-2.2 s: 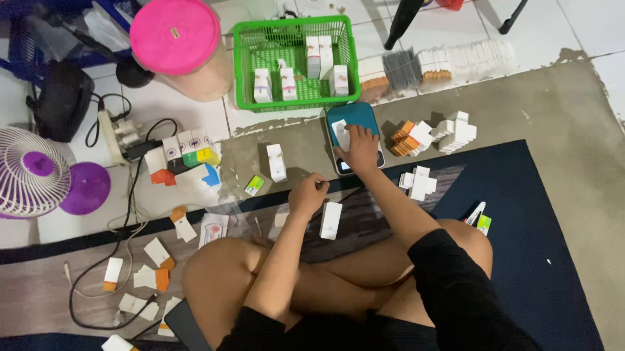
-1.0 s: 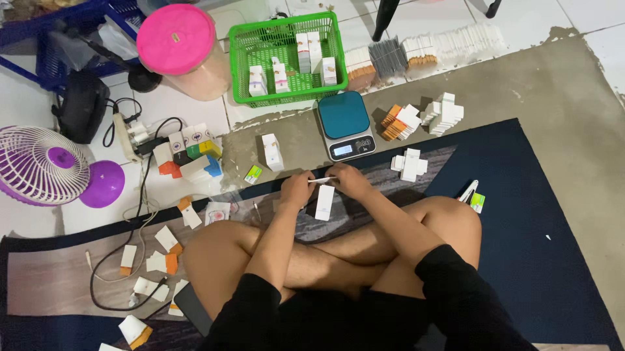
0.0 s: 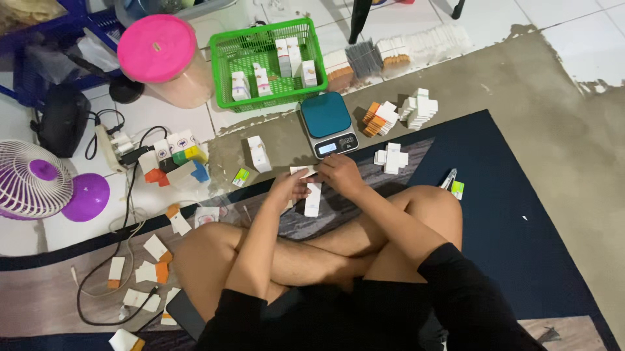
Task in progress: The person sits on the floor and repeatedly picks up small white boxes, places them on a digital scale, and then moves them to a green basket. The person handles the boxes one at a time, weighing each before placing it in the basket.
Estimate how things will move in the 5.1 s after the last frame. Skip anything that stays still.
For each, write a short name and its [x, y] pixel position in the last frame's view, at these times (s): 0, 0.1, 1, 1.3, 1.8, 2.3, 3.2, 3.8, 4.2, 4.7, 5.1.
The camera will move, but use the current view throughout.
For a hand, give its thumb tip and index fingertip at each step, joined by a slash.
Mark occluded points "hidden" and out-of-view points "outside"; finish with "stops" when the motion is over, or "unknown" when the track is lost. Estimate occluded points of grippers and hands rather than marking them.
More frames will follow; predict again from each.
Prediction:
bundle of white cards: [304, 172] [308, 169] [397, 147] [396, 152] [391, 155] stops
bundle of white cards: [312, 200] [312, 200] [312, 200] [312, 200] [312, 200] [311, 198] [317, 163] [321, 120] stops
left hand: [309, 169]/[308, 175] [310, 169]/[308, 173] [306, 160]/[303, 154] [308, 160]/[305, 154] [303, 161]/[303, 159] [297, 163]/[298, 164] [295, 154]/[295, 159] [292, 153]/[296, 156] [295, 155]/[298, 157] stops
right hand: [317, 173]/[323, 172] [314, 178]/[316, 159] [404, 146]/[410, 144] [404, 152]/[409, 150] [408, 149]/[411, 146] [313, 187]/[313, 180] [329, 155]/[328, 152] [346, 128]/[349, 125] [342, 123]/[342, 118] [326, 123]/[322, 110] [325, 125]/[321, 114]

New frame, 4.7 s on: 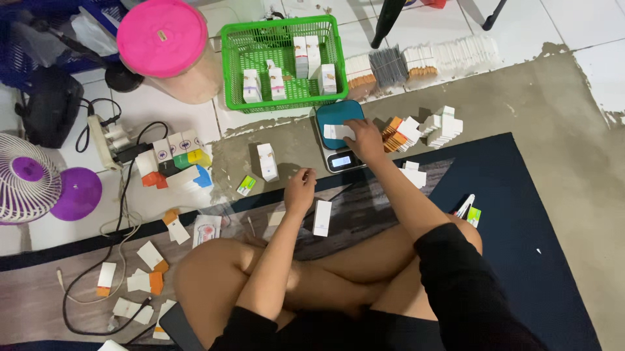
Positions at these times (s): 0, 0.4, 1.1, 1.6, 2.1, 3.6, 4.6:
few loose white cards: hidden hidden [321, 187] [332, 207] [323, 218] stops
left hand: [315, 171]/[316, 173] [315, 171]/[317, 172] [299, 168]/[304, 170] [305, 172]/[309, 174] [313, 178]/[312, 178] [326, 208]/[318, 204] [322, 186]/[316, 194]
right hand: [346, 136]/[343, 122] [343, 138]/[340, 126] [334, 188]/[329, 188] [336, 204]/[335, 198] [327, 215]/[331, 203] [352, 133]/[354, 137] [350, 134]/[350, 120]

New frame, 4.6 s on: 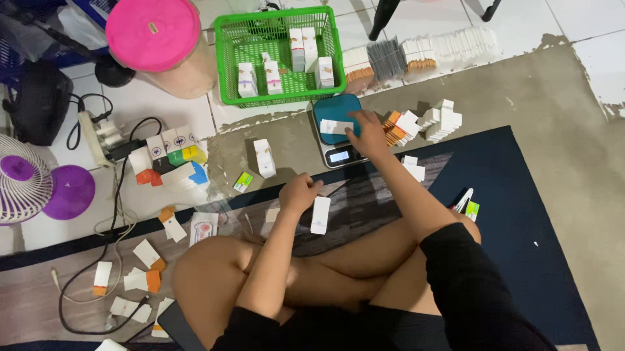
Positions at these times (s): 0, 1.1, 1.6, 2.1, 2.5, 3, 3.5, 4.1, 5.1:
bundle of white cards: [336, 127] [320, 179] [323, 187] [321, 185] [321, 186] [320, 180] [332, 187] [390, 162] [409, 173]
left hand: [319, 182]/[313, 190] [312, 183]/[313, 179] [312, 190]/[312, 186] [311, 189]/[310, 184] [312, 192]/[310, 186] [321, 186]/[303, 173] [322, 182]/[321, 189] [330, 184]/[319, 167] [321, 183]/[316, 170]
right hand: [347, 129]/[347, 115] [325, 180]/[325, 177] [329, 189]/[326, 182] [329, 186]/[329, 181] [330, 186]/[330, 182] [335, 177]/[332, 176] [335, 187]/[337, 173] [401, 166]/[401, 163] [412, 184]/[421, 184]

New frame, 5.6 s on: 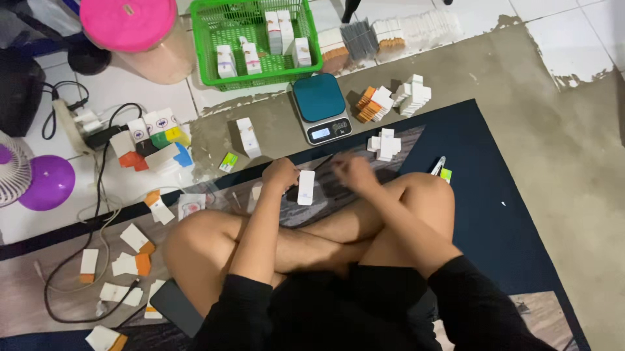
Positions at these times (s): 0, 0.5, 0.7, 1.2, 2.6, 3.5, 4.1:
bundle of white cards: hidden [306, 187] [306, 187] [307, 179] [321, 102] [321, 102] [309, 123]
left hand: [299, 171]/[295, 181] [297, 173]/[297, 178] [298, 174]/[298, 180] [309, 180]/[305, 179] [294, 157]/[290, 161] [297, 157]/[292, 161] [297, 149]/[285, 136]
right hand: [335, 168]/[332, 161] [312, 179]/[311, 170] [312, 178]/[311, 171] [319, 175]/[321, 171] [310, 177]/[309, 168] [312, 156]/[314, 143] [318, 128]/[315, 125]

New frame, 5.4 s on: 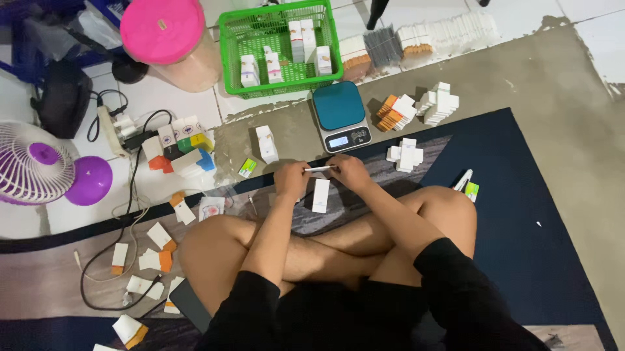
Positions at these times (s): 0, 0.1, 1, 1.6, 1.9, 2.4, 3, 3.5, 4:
bundle of white cards: [319, 169] [318, 166] [343, 155] [410, 150] stops
bundle of white cards: [320, 195] [320, 195] [320, 195] [320, 195] [320, 195] [320, 195] [319, 194] [345, 116] [337, 106]
left hand: [307, 171]/[308, 172] [306, 168]/[310, 169] [338, 165]/[329, 158] [325, 157]/[319, 147] [322, 159]/[316, 150] [312, 169]/[311, 170] [313, 168]/[313, 168] [302, 151]/[303, 151] [306, 150]/[305, 150]
right hand: [331, 170]/[329, 166] [333, 167]/[330, 164] [360, 156]/[362, 154] [424, 150]/[428, 149] [425, 152]/[429, 155] [330, 183]/[329, 177] [320, 185]/[325, 181] [358, 117]/[362, 118] [360, 121]/[360, 116]

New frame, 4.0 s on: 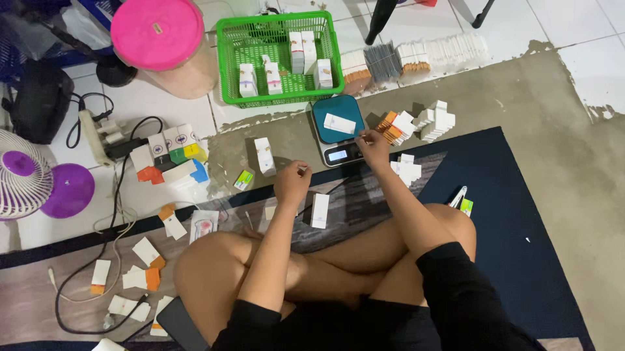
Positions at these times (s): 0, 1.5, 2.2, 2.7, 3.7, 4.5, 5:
right hand: [359, 138]/[360, 133] [319, 201]/[326, 194] [322, 200]/[325, 194] [322, 193]/[323, 193] [349, 127]/[360, 116] [318, 198]/[321, 192] [323, 188]/[324, 185]

